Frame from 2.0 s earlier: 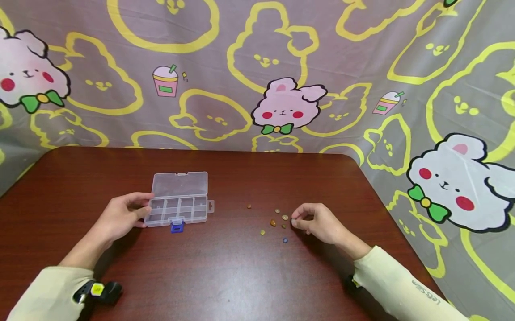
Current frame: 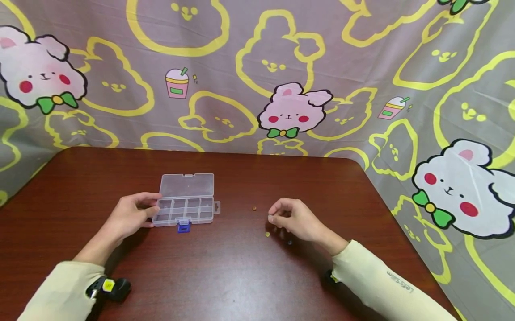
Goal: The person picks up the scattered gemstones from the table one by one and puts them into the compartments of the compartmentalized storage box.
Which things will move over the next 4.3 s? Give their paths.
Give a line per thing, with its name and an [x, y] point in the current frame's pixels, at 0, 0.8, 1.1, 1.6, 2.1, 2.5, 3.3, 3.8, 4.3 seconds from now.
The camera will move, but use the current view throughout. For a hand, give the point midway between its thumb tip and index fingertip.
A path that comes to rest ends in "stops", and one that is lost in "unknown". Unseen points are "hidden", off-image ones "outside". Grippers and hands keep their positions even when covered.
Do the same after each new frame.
pale bluish-white gemstone: [270, 218] [257, 215] [252, 214] [241, 211] [228, 207] [218, 205] [203, 203] [195, 203] [189, 202]
right hand: [269, 219] [256, 216] [250, 215] [239, 213] [226, 208] [217, 207] [201, 204] [192, 204] [187, 203]

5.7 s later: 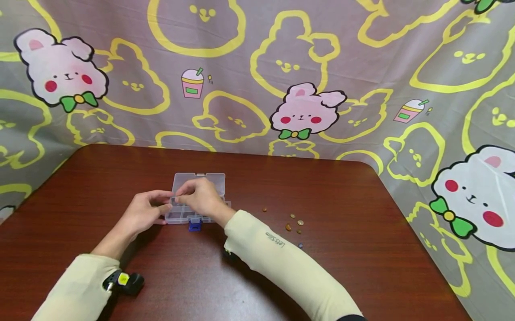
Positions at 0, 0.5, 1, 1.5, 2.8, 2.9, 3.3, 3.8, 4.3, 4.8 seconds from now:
right hand: [174, 199] [172, 198] [171, 199] [171, 199] [206, 204] [211, 207] [234, 217] [263, 224] [287, 238] [298, 244]

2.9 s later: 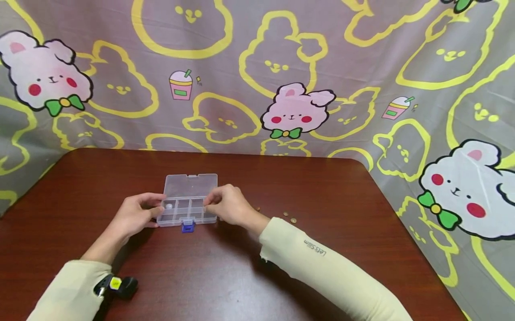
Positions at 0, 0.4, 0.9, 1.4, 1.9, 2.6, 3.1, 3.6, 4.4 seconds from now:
right hand: [203, 208] [226, 217] [256, 223] [280, 236] [291, 243] stops

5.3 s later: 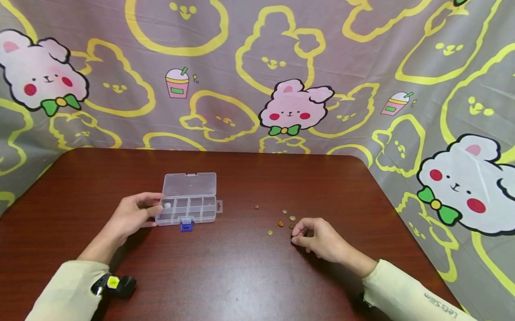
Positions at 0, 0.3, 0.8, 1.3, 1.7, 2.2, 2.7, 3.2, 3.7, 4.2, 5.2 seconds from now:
dark blue gemstone: [294, 238] [292, 236] [286, 234] [278, 235] [270, 232] [260, 229] [247, 225] [234, 220] [220, 213] [209, 206] [188, 198]
right hand: [293, 240] [292, 239] [286, 237] [279, 237] [270, 236] [261, 232] [247, 227] [234, 224] [219, 216] [208, 208] [186, 199]

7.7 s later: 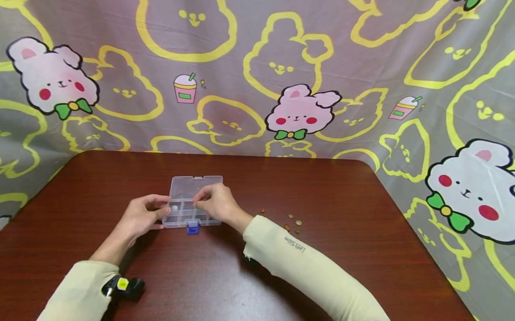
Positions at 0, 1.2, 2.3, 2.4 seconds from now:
right hand: [192, 205] [238, 221] [288, 233] [291, 232]

